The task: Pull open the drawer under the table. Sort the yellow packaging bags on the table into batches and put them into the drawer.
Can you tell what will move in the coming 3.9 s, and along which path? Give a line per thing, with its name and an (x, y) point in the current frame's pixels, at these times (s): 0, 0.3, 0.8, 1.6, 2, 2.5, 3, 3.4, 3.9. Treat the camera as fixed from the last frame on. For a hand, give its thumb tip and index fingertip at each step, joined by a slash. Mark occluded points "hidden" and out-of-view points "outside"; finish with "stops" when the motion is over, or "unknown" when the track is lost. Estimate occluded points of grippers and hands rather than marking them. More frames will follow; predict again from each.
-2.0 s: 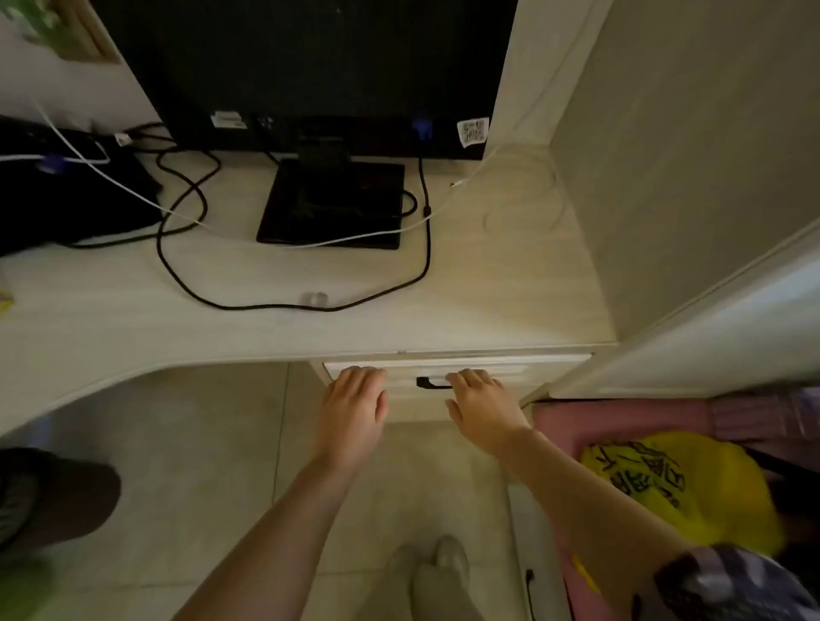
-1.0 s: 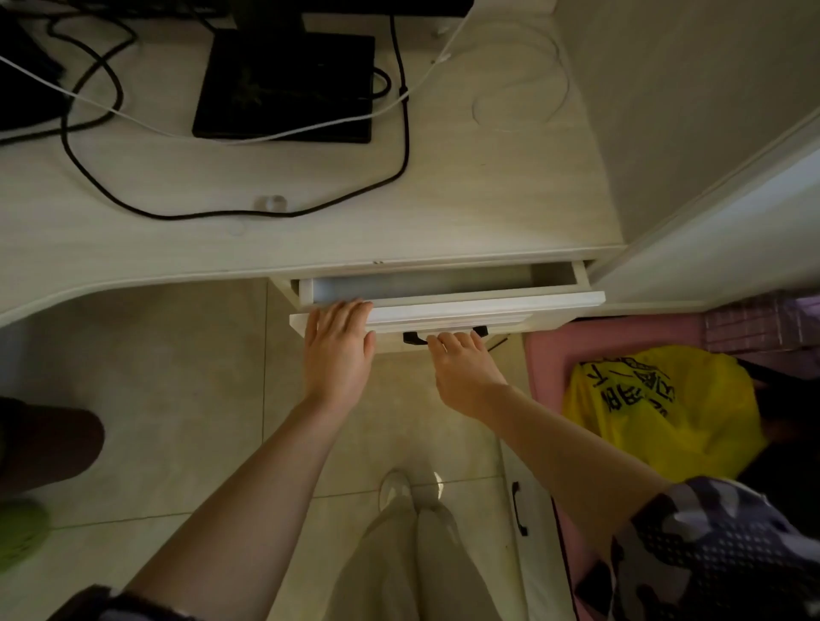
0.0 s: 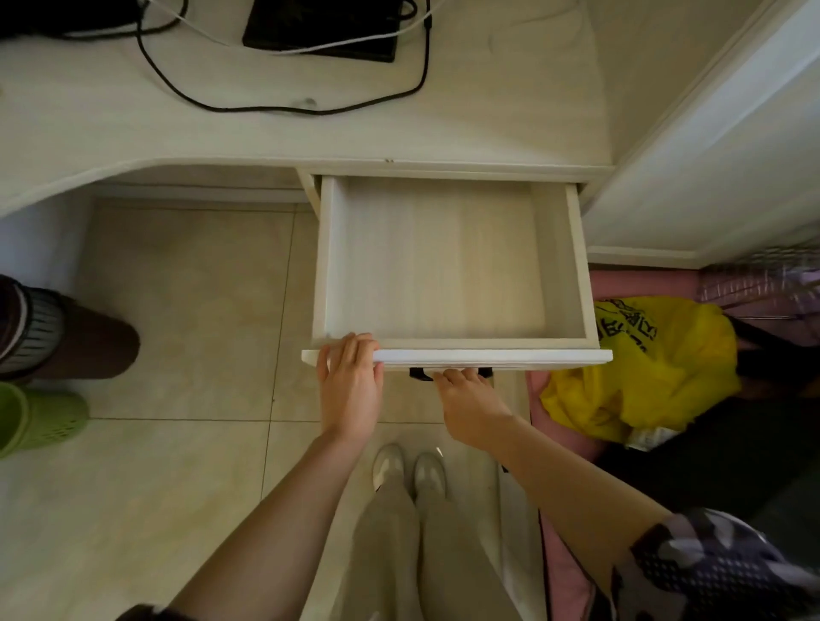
left hand: (377, 370)/(378, 355) (380, 375)/(378, 362) (342, 378)/(347, 352) outside outside outside outside outside outside
right hand: (457, 404)/(441, 373) (454, 414)/(440, 383) (439, 388)/(427, 367) (85, 331)/(100, 314) outside outside outside outside outside

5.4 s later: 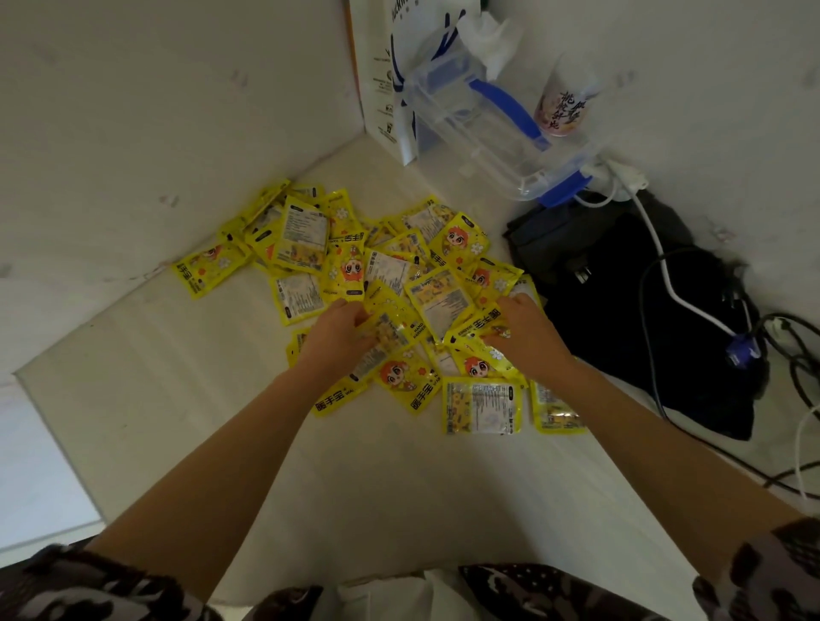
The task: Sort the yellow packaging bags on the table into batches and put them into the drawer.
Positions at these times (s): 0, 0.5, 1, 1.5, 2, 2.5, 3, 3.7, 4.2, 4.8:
bunch of yellow packets: (374, 343) (332, 383) (327, 359) (340, 353) (330, 370) (364, 434) (354, 529) outside outside outside
bunch of yellow packets: (493, 338) (484, 407) (481, 413) (482, 418) (487, 422) (505, 435) (469, 599) outside outside outside
left hand: (372, 333)/(363, 323) (326, 378)/(315, 368) (321, 355)/(308, 343) (340, 347)/(332, 328) (327, 369)/(309, 367) (354, 426)/(344, 425) (342, 526)/(330, 526) outside outside outside
right hand: (482, 336)/(490, 310) (476, 406)/(470, 366) (472, 409)/(473, 370) (473, 411)/(478, 375) (479, 417)/(481, 372) (494, 422)/(510, 402) (473, 581)/(495, 572) outside outside outside

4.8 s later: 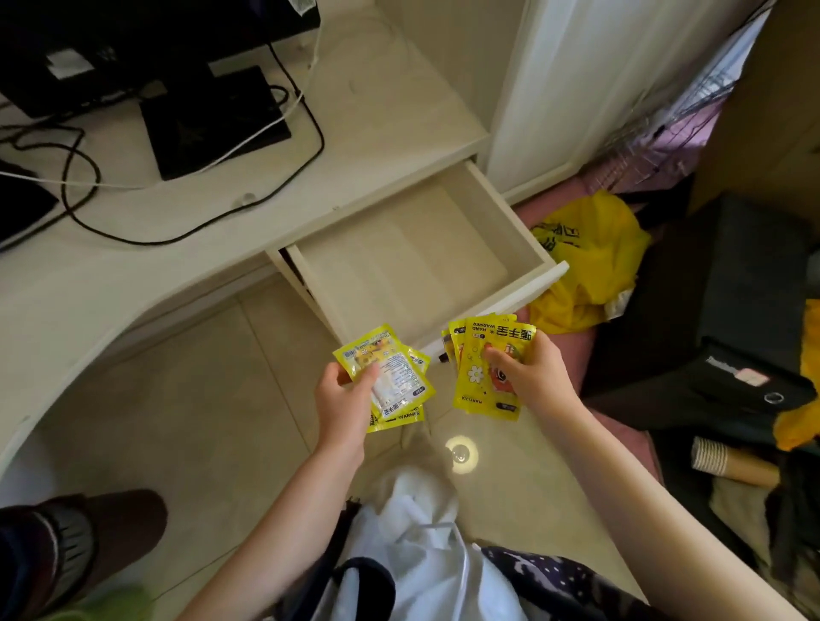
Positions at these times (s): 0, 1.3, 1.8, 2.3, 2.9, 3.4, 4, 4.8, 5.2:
bunch of yellow packets: (386, 376) (389, 335) (389, 322) (388, 325) (388, 325) hidden hidden hidden hidden
bunch of yellow packets: (491, 366) (430, 295) (428, 292) (428, 292) (428, 292) hidden hidden hidden hidden
left hand: (376, 363)/(368, 365) (378, 325)/(373, 332) (387, 318)/(377, 325) (359, 352)/(347, 346) (212, 572)/(201, 563) outside outside outside outside
right hand: (485, 347)/(502, 338) (429, 292)/(431, 289) (462, 277)/(458, 271) (418, 293)/(405, 286) (262, 440)/(252, 432) (58, 513)/(59, 497) outside outside outside

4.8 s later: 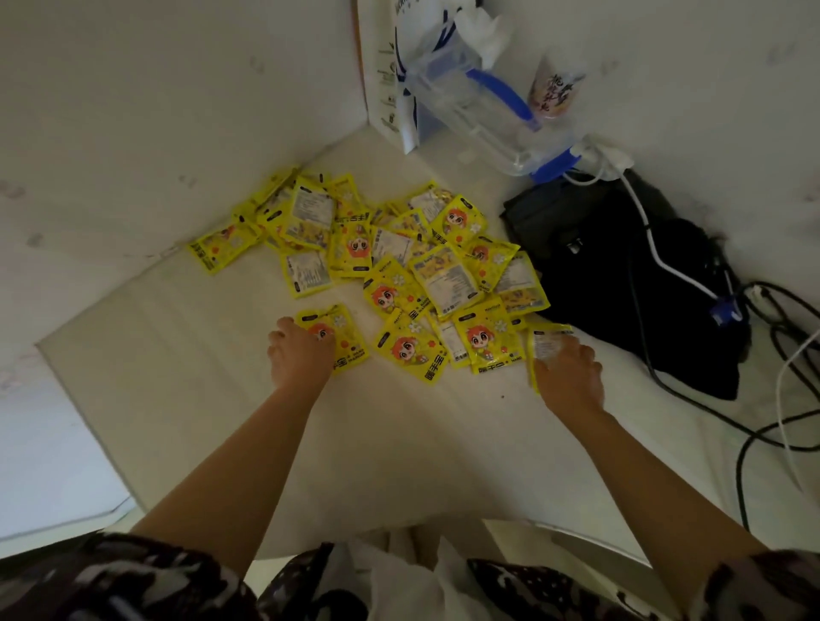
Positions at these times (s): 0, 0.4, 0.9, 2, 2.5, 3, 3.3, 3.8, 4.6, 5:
bunch of yellow packets: (333, 338) (335, 341) (347, 337) (409, 354) (363, 344) (382, 305) (387, 302) (383, 325) (399, 425) (373, 520)
bunch of yellow packets: (548, 352) (551, 358) (556, 352) (496, 341) (492, 331) (454, 276) (452, 279) (466, 302) (509, 405) (494, 534)
left hand: (325, 334)/(289, 326) (330, 338)/(296, 313) (351, 335)/(350, 323) (412, 342)/(411, 328) (372, 336)/(371, 325) (382, 303)/(375, 296) (384, 299)/(377, 295) (378, 319)/(369, 317) (388, 421)/(390, 407) (361, 514)/(370, 496)
right hand: (540, 362)/(570, 343) (543, 363)/(579, 348) (566, 346)/(574, 340) (507, 332)/(520, 321) (500, 321)/(500, 321) (457, 262)/(460, 258) (457, 264)/(466, 259) (473, 290)/(482, 286) (524, 400)/(523, 393) (508, 549)/(509, 534)

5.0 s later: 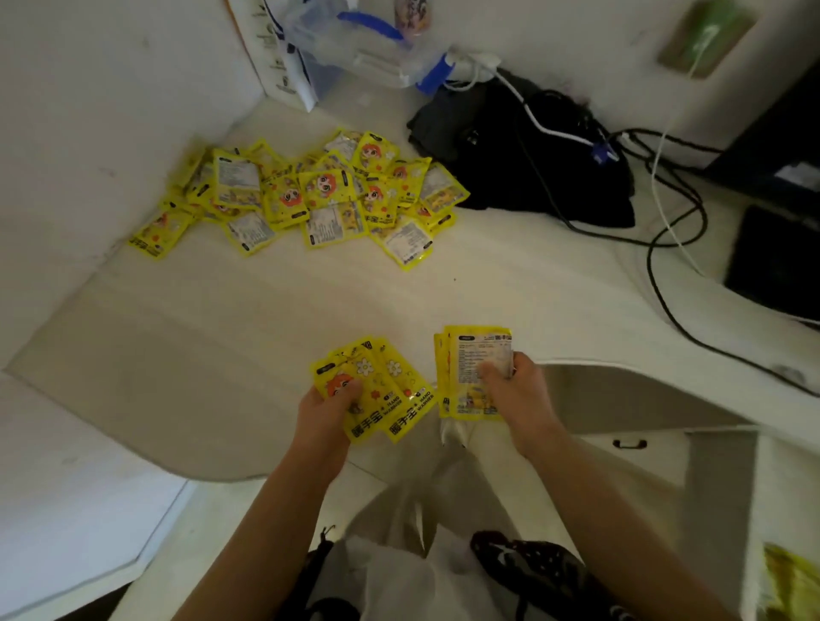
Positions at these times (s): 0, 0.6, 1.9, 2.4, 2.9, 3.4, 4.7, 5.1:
bunch of yellow packets: (372, 388) (500, 494) outside outside outside stops
bunch of yellow packets: (475, 373) (639, 556) outside outside outside outside outside outside
left hand: (360, 387)/(364, 371) (494, 480)/(493, 459) outside outside outside outside/(817, 588) outside outside
right hand: (485, 367)/(485, 361) (645, 552)/(646, 537) outside outside outside outside outside (652, 619)/(629, 579)

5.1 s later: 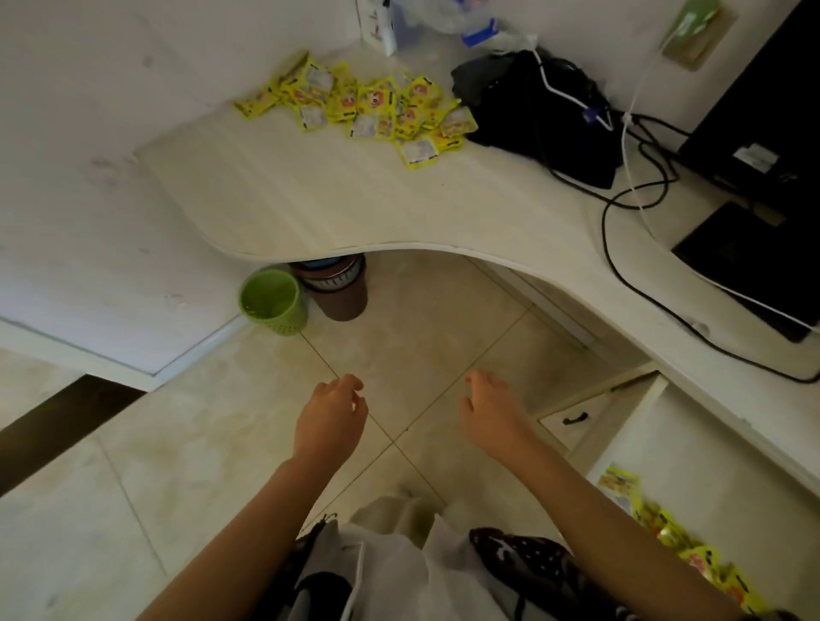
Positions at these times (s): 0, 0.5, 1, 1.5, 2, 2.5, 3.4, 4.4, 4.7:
yellow cartoon packet: (342, 102) (342, 102) (342, 102) (342, 102) (342, 102) (346, 103) (332, 115) (316, 83) (314, 76)
yellow cartoon packet: hidden (439, 110) (439, 110) (439, 110) (439, 110) (439, 104) (445, 88) (371, 102) (367, 100)
left hand: (361, 390)/(361, 379) (349, 272)/(350, 266) (354, 191)/(354, 186) (329, 128)/(330, 128) (335, 98)/(326, 99) (353, 99)/(318, 90) (341, 111)/(327, 109) (320, 87)/(312, 83) (316, 81)/(309, 80)
right hand: (466, 391)/(467, 374) (439, 260)/(442, 254) (434, 171)/(435, 166) (426, 118)/(432, 119) (443, 102)/(449, 108) (438, 106)/(458, 105) (445, 83)/(460, 83) (369, 97)/(372, 94) (369, 93)/(371, 93)

